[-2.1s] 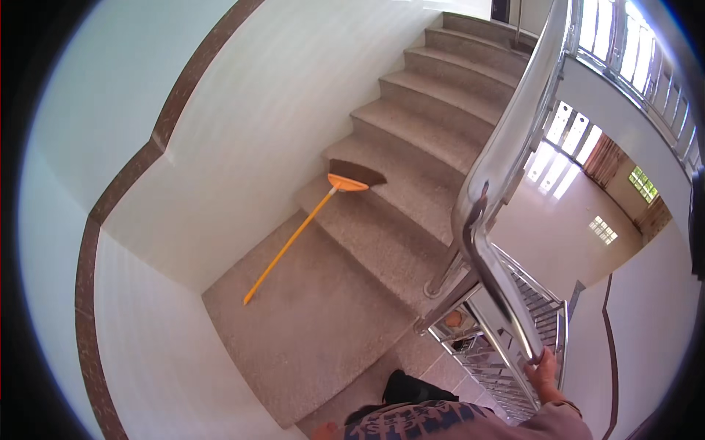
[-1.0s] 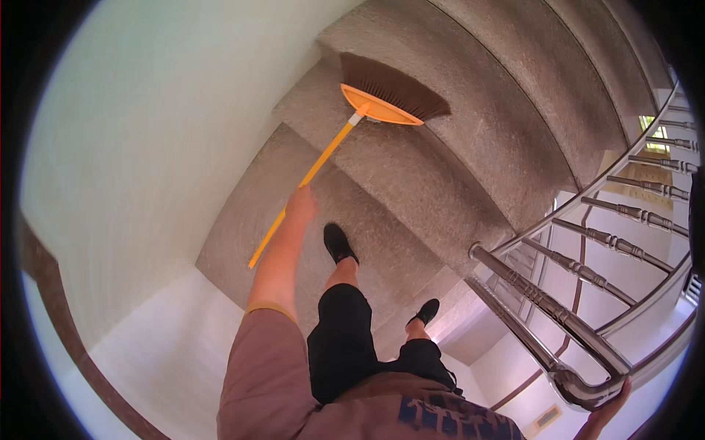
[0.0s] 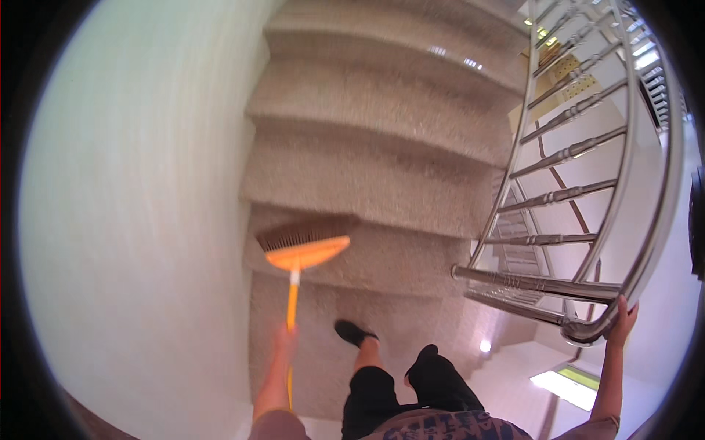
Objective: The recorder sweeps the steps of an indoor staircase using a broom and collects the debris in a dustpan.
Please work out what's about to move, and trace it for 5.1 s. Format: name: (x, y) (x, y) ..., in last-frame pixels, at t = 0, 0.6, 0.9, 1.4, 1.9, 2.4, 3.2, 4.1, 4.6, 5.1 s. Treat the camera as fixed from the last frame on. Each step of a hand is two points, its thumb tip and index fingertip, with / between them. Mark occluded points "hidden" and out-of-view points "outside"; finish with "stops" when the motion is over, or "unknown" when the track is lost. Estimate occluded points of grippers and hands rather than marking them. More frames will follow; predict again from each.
orange broom with yellow handle: (293, 299) (286, 366) (407, 246) outside hidden hidden hidden hidden hidden hidden
left hand: (297, 326)/(292, 328) (260, 355)/(254, 354) (250, 311)/(252, 315) (259, 162)/(252, 171) (276, 66)/(267, 73) outside/(297, 1) unknown
right hand: (623, 299)/(627, 292) (604, 300)/(617, 293) (596, 312)/(613, 301) (664, 200)/(680, 199) (660, 138)/(673, 145) (657, 153)/(672, 159) outside unknown

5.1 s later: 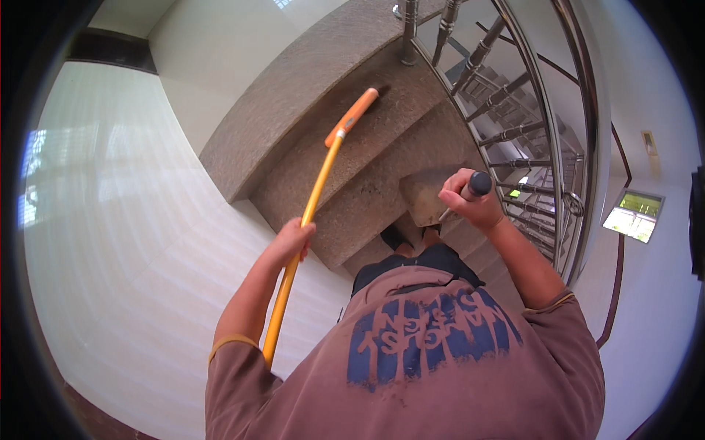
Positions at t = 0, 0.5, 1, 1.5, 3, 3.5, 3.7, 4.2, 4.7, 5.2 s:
orange broom with yellow handle: (321, 181) (362, 198) (366, 160) (392, 192) (304, 240) (338, 308) (365, 289) (464, 234) (461, 217) (417, 257)
long-handled metal dustpan: (426, 196) (430, 170) (429, 171) (444, 189) (446, 205) (447, 205) (449, 212) (469, 221) (470, 221) (450, 231)
left hand: (315, 226)/(310, 232) (342, 239)/(335, 244) (354, 195)/(346, 197) (355, 226)/(362, 240) (310, 265)/(323, 265) (344, 351)/(357, 354) (367, 344)/(379, 350) (458, 253)/(466, 261) (460, 228)/(463, 236) (415, 282)/(413, 286)
right hand: (445, 195)/(454, 197) (450, 201)/(457, 197) (463, 194)/(467, 188) (488, 236)/(492, 231) (513, 217)/(513, 214) (518, 227)/(521, 222) (522, 245)/(529, 240) (519, 251)/(524, 249) (513, 257)/(518, 256) (490, 263)/(494, 261)

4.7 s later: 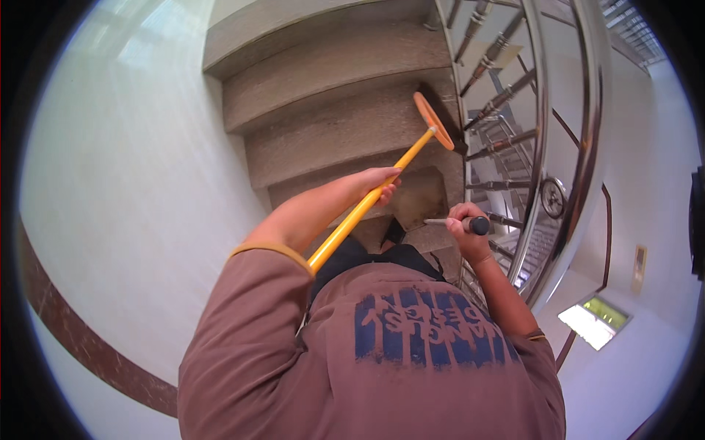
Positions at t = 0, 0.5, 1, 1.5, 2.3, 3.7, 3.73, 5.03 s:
orange broom with yellow handle: (403, 163) (333, 191) (295, 218) (258, 204) (270, 210) (395, 147) (396, 148) (313, 190)
long-handled metal dustpan: (419, 198) (371, 210) (333, 215) (326, 205) (342, 196) (363, 190) (362, 190) (324, 192)
left hand: (397, 175)/(396, 187) (318, 220)/(314, 225) (269, 287)/(265, 284) (250, 276)/(243, 278) (244, 277)/(238, 277) (377, 174)/(367, 180) (376, 173)/(366, 179) (309, 227)/(308, 235)
right hand: (447, 224)/(455, 226) (412, 220)/(419, 222) (367, 217)/(374, 217) (345, 207)/(353, 207) (356, 215)/(365, 216) (347, 237)/(357, 234) (349, 238)/(358, 234) (371, 214)/(378, 213)

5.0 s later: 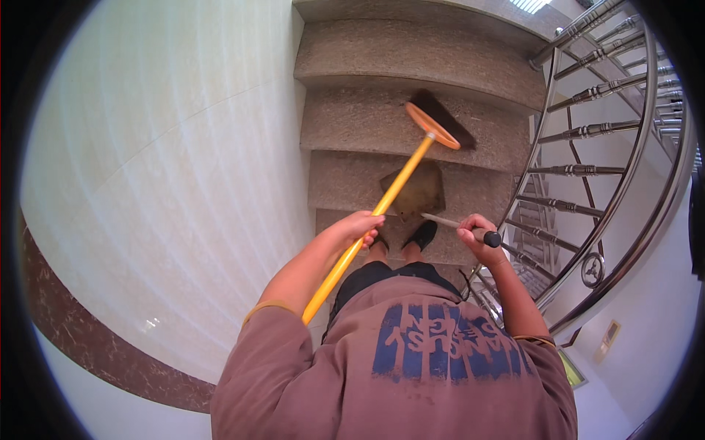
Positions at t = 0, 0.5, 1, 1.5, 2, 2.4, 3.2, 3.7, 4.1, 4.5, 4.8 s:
orange broom with yellow handle: (400, 181) (325, 180) (315, 224) (321, 193) (352, 211) (436, 190) (378, 251) (468, 235) (386, 243) (340, 253) (343, 255)
long-handled metal dustpan: (419, 191) (417, 194) (408, 198) (432, 220) (466, 261) (462, 264) (481, 256) (472, 254) (453, 260) (447, 268) (444, 268)
left hand: (382, 218)/(378, 225) (309, 242)/(308, 249) (305, 284)/(308, 291) (298, 264)/(297, 270) (302, 279)/(298, 286) (403, 221)/(396, 230) (326, 303)/(317, 310) (443, 248)/(431, 250) (357, 279)/(352, 284) (323, 300)/(323, 305) (331, 289)/(332, 295)
right hand: (461, 233)/(466, 234) (460, 232)/(465, 232) (461, 233)/(468, 235) (487, 267)/(494, 270) (495, 309)/(499, 314) (483, 305)/(485, 308) (481, 303)/(485, 303) (478, 313)/(481, 313) (486, 308)/(487, 308) (487, 306)/(488, 306) (489, 304)/(490, 303)

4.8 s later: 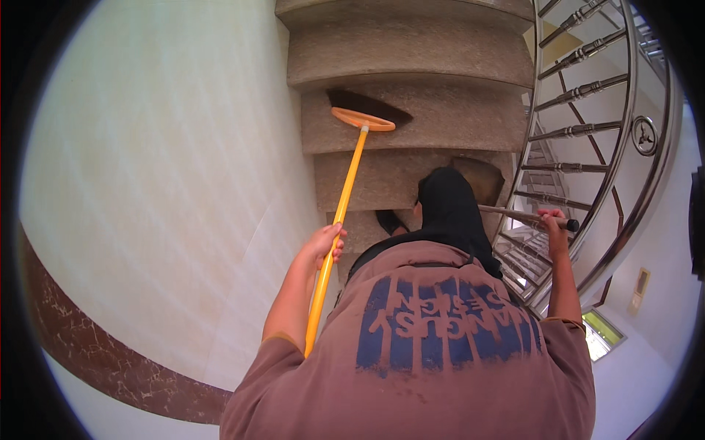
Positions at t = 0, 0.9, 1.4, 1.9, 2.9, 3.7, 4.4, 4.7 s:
orange broom with yellow handle: (350, 176) (347, 200) (386, 176) (344, 225) (473, 210) (423, 229) (355, 251) (349, 249)
long-handled metal dustpan: (480, 183) (495, 185) (501, 192) (497, 231) (496, 241) (489, 234) (474, 248) (470, 252)
left hand: (339, 225)/(341, 236) (337, 251)/(342, 263) (363, 237)/(365, 248) (302, 285)/(300, 296) (456, 224)/(444, 230) (393, 271)/(386, 280) (349, 294)/(350, 301) (347, 275)/(351, 282)
right hand: (546, 217)/(546, 217) (541, 217)/(542, 218) (537, 227)/(538, 228) (533, 290)/(533, 291) (501, 288)/(503, 288) (498, 292)/(502, 287) (510, 279)/(510, 278) (513, 276)/(511, 275)

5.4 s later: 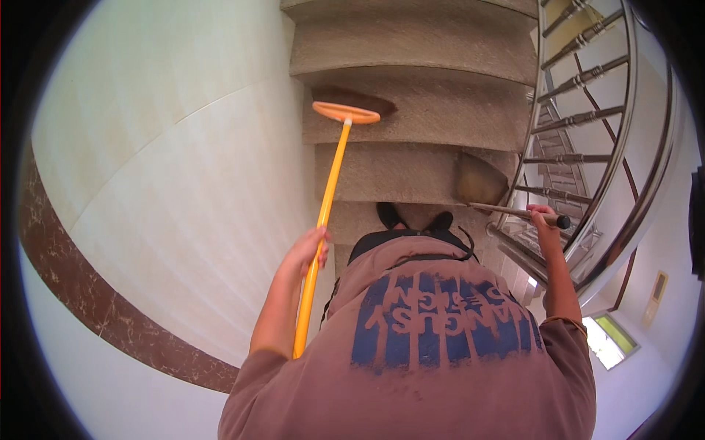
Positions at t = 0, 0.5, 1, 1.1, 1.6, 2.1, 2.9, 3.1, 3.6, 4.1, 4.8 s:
orange broom with yellow handle: (335, 169) (341, 218) (371, 172) (356, 185) (388, 203) (464, 207) (363, 226) (387, 223) (380, 221) (337, 247) (336, 265)
long-handled metal dustpan: (479, 181) (498, 187) (494, 197) (491, 201) (478, 246) (479, 250) (478, 233) (476, 232) (463, 227) (451, 238) (446, 250)
left hand: (323, 227)/(327, 239) (323, 274)/(324, 286) (332, 230)/(329, 241) (318, 240)/(315, 249) (320, 245)/(306, 248) (444, 217)/(430, 221) (339, 261)/(333, 272) (358, 261)/(352, 271) (356, 261)/(352, 269) (326, 293)/(327, 300) (328, 306)/(331, 312)
right hand: (534, 212)/(532, 212) (526, 214)/(525, 213) (518, 239)/(519, 236) (521, 253)/(522, 249) (502, 302)/(503, 299) (482, 303)/(485, 298) (494, 291)/(497, 286) (495, 289)/(498, 283) (498, 289)/(499, 284) (487, 289)/(487, 287) (491, 283)/(490, 280)

